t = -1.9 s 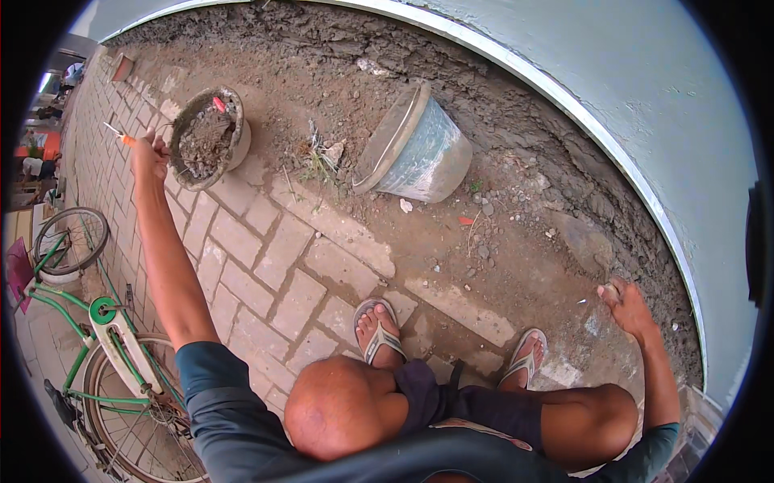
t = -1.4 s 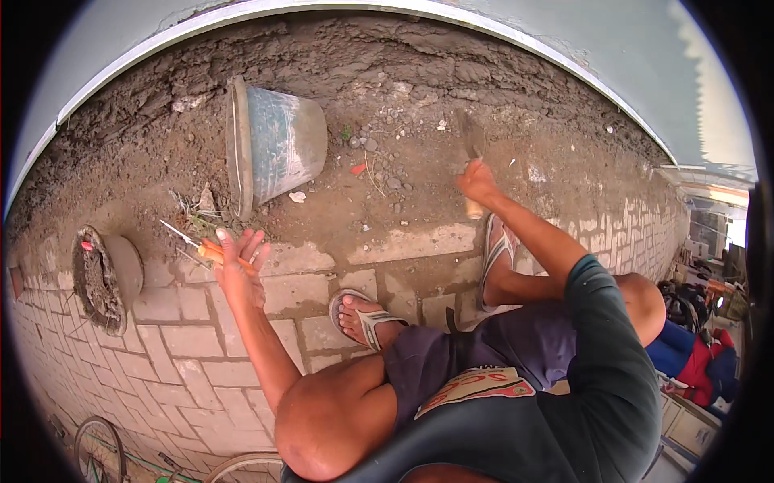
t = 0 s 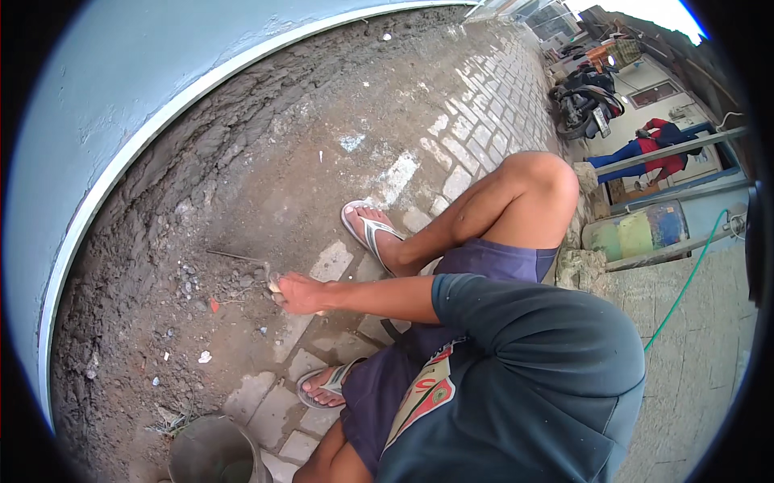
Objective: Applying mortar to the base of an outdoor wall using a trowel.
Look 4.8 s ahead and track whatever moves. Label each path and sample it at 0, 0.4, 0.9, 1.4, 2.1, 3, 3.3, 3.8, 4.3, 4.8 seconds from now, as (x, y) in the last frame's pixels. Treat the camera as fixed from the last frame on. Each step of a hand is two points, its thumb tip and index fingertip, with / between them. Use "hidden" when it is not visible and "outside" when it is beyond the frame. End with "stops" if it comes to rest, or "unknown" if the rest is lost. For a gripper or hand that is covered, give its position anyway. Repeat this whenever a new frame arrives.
trowel with wooden handle: (256, 266) (376, 174) (231, 283) (330, 229) (247, 233) (211, 327) (216, 343) (175, 350) (155, 418) (235, 284)
blue-gray cement-stained bucket: (218, 454) (215, 463) (210, 434) (205, 427) (216, 466) (215, 470) (220, 482) (220, 482) outside (214, 481)
right hand: (279, 286)/(285, 271) (349, 190)/(357, 191) (254, 309)/(257, 299) (318, 244)/(331, 250) (249, 263)/(260, 262) (223, 344)/(227, 328) (228, 355)/(226, 342) (195, 363)/(190, 347) (161, 396)/(159, 390) (240, 291)/(248, 296)

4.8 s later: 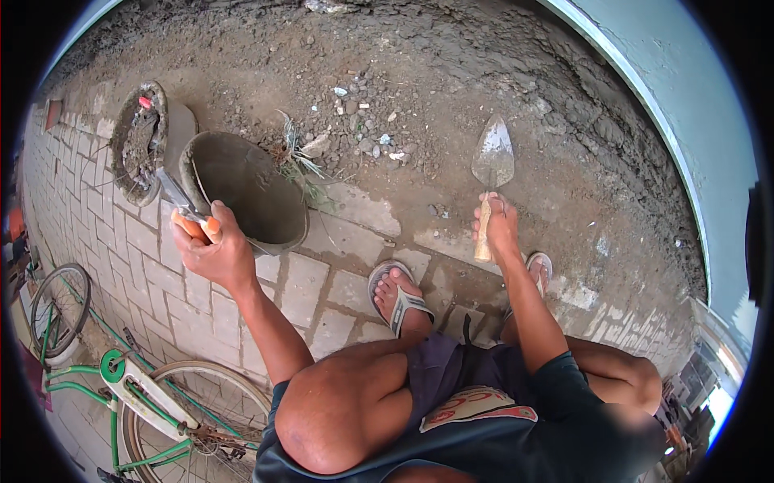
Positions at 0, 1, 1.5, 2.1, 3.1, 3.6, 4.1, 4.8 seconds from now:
trowel with wooden handle: (491, 179) (364, 156) (345, 148) (369, 130) (465, 234) (481, 244) (521, 297) (445, 278)
orange-handled shears: (189, 213) (168, 220) (171, 236) (169, 221) (147, 224) (145, 220) (160, 223) (146, 206)
left hand: (216, 197)/(197, 209) (200, 211)/(186, 220) (197, 215)/(185, 228) (196, 208)/(181, 222) (190, 204)/(182, 227) (189, 203)/(181, 222) (191, 204)/(183, 221) (186, 197)/(176, 211)
right hand: (489, 187)/(479, 193) (367, 159)/(370, 171) (357, 176)/(367, 173) (357, 143)/(366, 155) (493, 237)/(501, 242) (511, 268)/(512, 255) (537, 303)/(540, 310) (454, 280)/(464, 292)

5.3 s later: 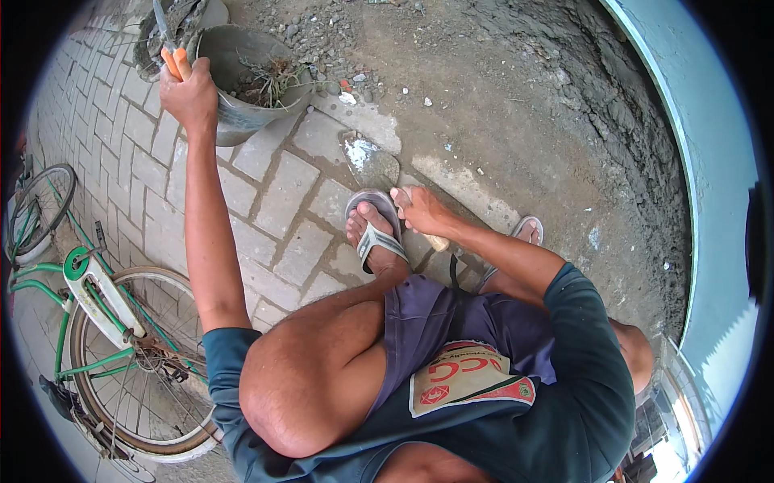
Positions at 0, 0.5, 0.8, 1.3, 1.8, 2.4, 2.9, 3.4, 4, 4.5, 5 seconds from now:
trowel with wooden handle: (387, 181) (471, 168) (498, 205) (390, 112) (437, 39) (433, 32) (405, 30) (341, 76) (372, 21) (438, 61) (392, 53)
orange-handled shears: (171, 48) (171, 54) (173, 61) (178, 62) (177, 65) (177, 65) (183, 59) (182, 59) (182, 58) (177, 64) (172, 69)
blue-gray cement-stained bucket: (248, 82) (251, 80) (253, 77) (249, 70) (247, 68) (246, 63) (239, 64) (242, 65) (239, 64) (244, 66) (249, 75)
right hand: (395, 187)/(406, 207) (476, 191)/(480, 198) (494, 213)/(490, 221) (377, 122)/(379, 146) (431, 68)/(442, 71) (440, 37)/(454, 52) (411, 38)/(422, 50) (354, 94)/(367, 99) (376, 50)/(383, 46) (423, 81)/(429, 87) (391, 82)/(403, 80)

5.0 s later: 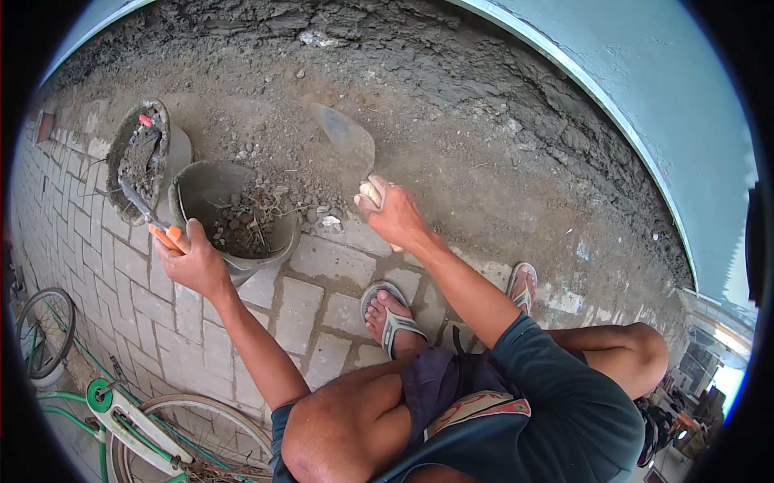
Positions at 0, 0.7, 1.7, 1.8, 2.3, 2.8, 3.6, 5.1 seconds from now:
trowel with wooden handle: (359, 163) (565, 218) (556, 246) (522, 230) (450, 202) (356, 204) (409, 215) (334, 207)
left hand: (191, 218)/(160, 222) (184, 213)/(148, 223) (181, 214)/(148, 227) (181, 214)/(149, 226) (185, 219)/(153, 224) (188, 216)/(154, 222) (188, 216)/(158, 222) (196, 220)/(185, 234)
right hand: (367, 194)/(376, 187) (540, 222)/(547, 226) (536, 247)/(542, 253) (503, 247)/(512, 248) (425, 219)/(439, 211) (351, 240)/(368, 217) (378, 238)/(390, 232) (336, 212)/(337, 227)

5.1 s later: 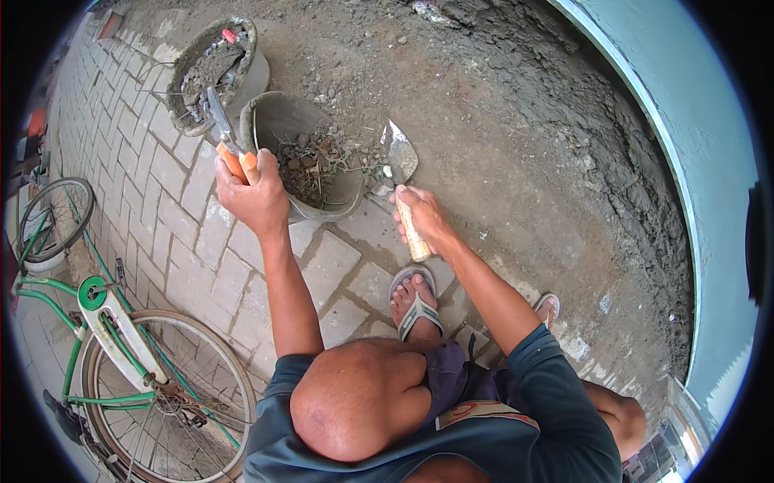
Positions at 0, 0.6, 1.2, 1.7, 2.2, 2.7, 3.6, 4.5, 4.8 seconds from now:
trowel with wooden handle: (402, 179) (457, 216) (369, 141) (328, 122) (384, 251) (378, 178) (388, 249) (363, 214) (335, 198)
orange-handled shears: (230, 142) (155, 237) (176, 270) (167, 254) (182, 278) stops
blue-gray cement-stained bucket: (302, 155) (245, 188) (244, 206) (252, 191) (245, 209) stops
left hand: (263, 146)/(245, 157) (190, 210)/(184, 220) (196, 240)/(197, 238) (195, 225)/(188, 238) (202, 246)/(200, 244) stops
right hand: (402, 184)/(397, 199) (477, 227)/(481, 236) (374, 140)/(383, 154) (359, 176)/(374, 168) (391, 259)/(387, 272) (389, 188)/(386, 204) (394, 253)/(395, 269) (376, 219)/(373, 238) (340, 196)/(347, 215)

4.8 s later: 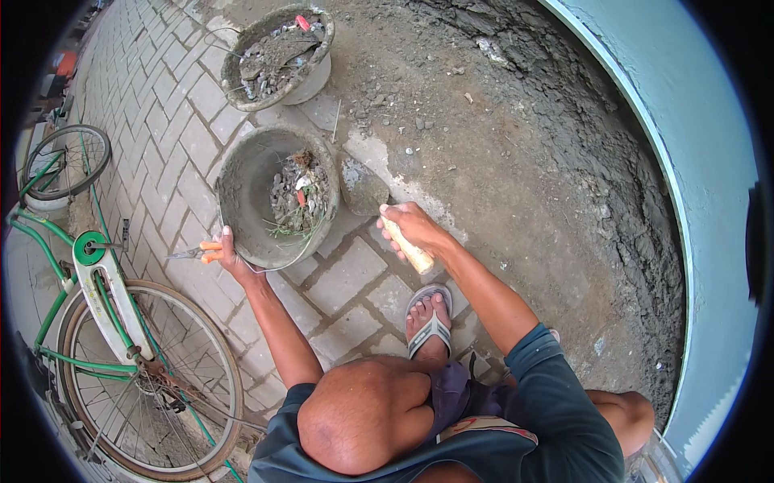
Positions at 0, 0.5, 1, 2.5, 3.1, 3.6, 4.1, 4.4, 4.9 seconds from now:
trowel with wooden handle: (377, 205) (361, 154) (487, 200) (540, 117) (496, 89) (425, 47) (442, 31) (423, 76) (424, 95)
orange-handled shears: (202, 252) (202, 251) (194, 237) (207, 232) (219, 392) (243, 444) (345, 331) (366, 267) (353, 254)
blue-gray cement-stained bucket: (278, 197) (276, 198) (285, 181) stops
left hand: (228, 226)/(224, 221) (227, 227)/(225, 223) (228, 210)/(223, 217) (229, 214)/(230, 227) (229, 373)/(218, 373) (260, 434)/(254, 436) (340, 349)/(316, 346) (367, 283)/(344, 274) (410, 217)/(388, 188)
right hand: (383, 204)/(384, 224) (382, 144)/(373, 154) (476, 208)/(467, 223) (554, 141)/(568, 145) (491, 119)/(500, 119) (438, 74)/(444, 72) (451, 61)/(458, 62) (440, 95)/(443, 92) (456, 100)/(452, 90)

